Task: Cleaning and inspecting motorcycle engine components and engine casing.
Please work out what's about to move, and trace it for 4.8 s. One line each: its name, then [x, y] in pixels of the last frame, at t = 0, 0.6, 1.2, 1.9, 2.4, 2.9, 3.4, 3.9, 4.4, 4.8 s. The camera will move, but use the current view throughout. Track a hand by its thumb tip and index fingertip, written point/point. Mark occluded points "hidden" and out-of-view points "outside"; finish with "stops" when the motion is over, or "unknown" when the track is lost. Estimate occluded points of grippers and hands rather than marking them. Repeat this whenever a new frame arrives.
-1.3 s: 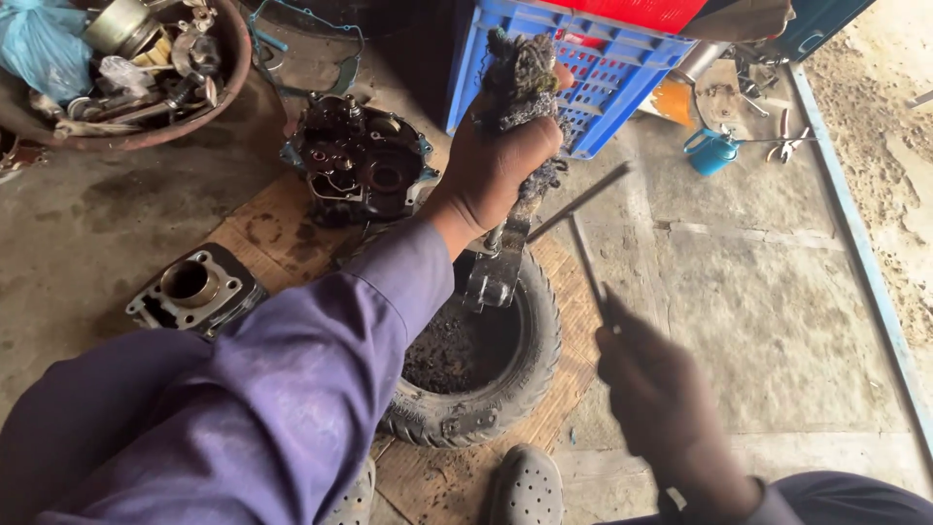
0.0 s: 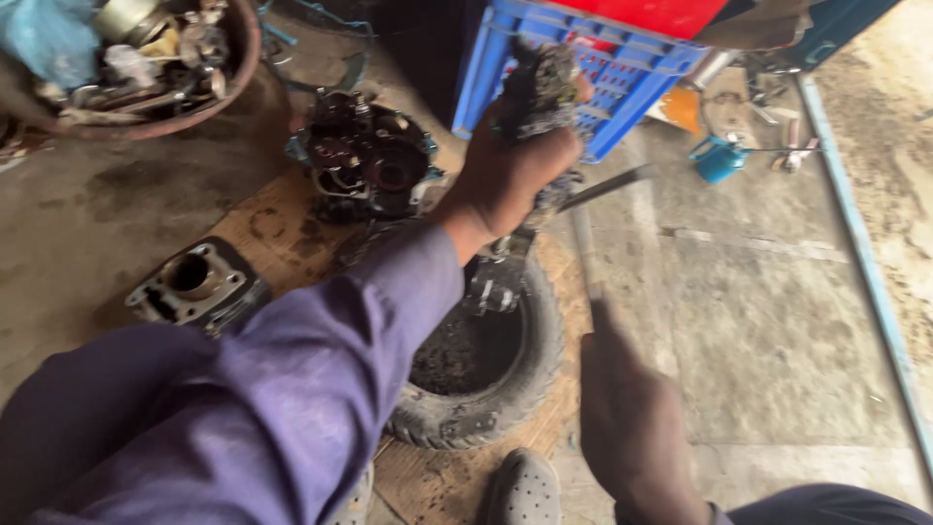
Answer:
metal T-handle socket wrench: [589, 267] [583, 261] [622, 262] [617, 285] [627, 357] [563, 415] stops
dirty grey cleaning rag: [542, 96] [551, 96] [538, 100] [537, 109] [536, 119] [516, 158] [517, 104] [522, 103] [521, 104] [534, 103]
grey engine casing half with studs: [499, 268] [500, 268] [501, 267] [492, 271] [486, 262] [466, 267] [467, 258] [459, 258] [467, 249] [466, 259]
flat dark metal scraper: hidden hidden hidden hidden hidden hidden hidden [500, 244] [474, 302] [500, 249]
left hand: [568, 140]/[585, 92] [579, 137]/[584, 77] [564, 145]/[581, 100] [563, 154]/[583, 107] [554, 150]/[583, 105] [535, 146]/[561, 128] [531, 144]/[565, 98] [543, 152]/[574, 110] [539, 152]/[571, 106] [553, 156]/[582, 109]
right hand: [576, 349]/[587, 306] [574, 353]/[584, 309] [573, 350]/[587, 308] [565, 353]/[575, 306] [611, 340]/[618, 329] [501, 392]/[505, 380] [487, 368]/[485, 362] [520, 232]/[517, 233] [486, 295]/[483, 289] [517, 251]/[518, 250]

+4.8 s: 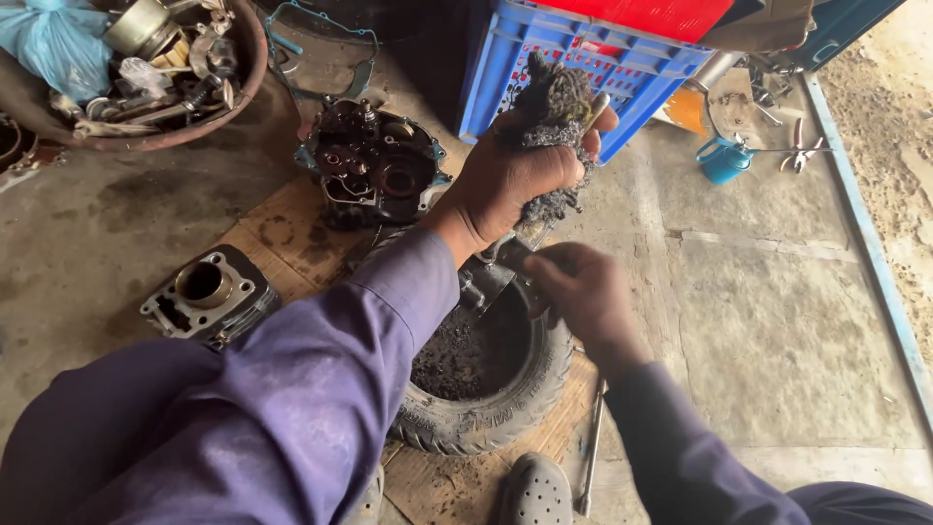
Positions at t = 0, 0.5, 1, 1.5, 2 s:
dirty grey cleaning rag: [554, 117] [552, 128] [541, 132] [554, 138] [534, 120]
grey engine casing half with studs: [485, 271] [484, 272] [485, 272] [490, 267] [530, 227]
flat dark metal scraper: [516, 258] [552, 258] [585, 234] [619, 209] [655, 182]
left hand: [573, 169]/[602, 122] [566, 171]/[600, 126] [557, 177]/[596, 125] [560, 185]/[605, 135] [563, 156]/[595, 129]
right hand: [533, 260]/[533, 259] [537, 244]/[542, 242] [515, 255]/[524, 257] [526, 260]/[538, 263] [672, 189]/[676, 192]

